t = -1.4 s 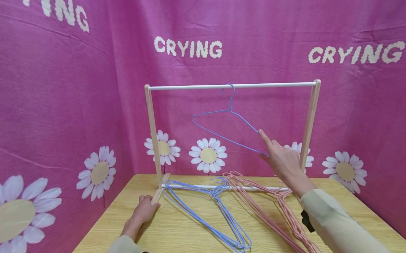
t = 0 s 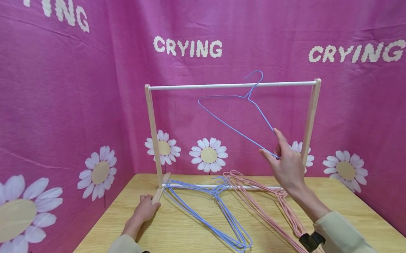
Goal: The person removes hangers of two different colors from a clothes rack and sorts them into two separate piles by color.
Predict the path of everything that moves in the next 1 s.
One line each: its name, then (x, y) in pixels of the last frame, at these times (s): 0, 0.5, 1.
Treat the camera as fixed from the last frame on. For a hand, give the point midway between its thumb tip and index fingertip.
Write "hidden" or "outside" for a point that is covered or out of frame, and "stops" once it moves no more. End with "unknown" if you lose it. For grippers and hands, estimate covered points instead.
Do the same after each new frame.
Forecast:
blue wire hanger: (243, 115) (229, 141) hidden
right hand: (266, 140) (257, 163) unknown

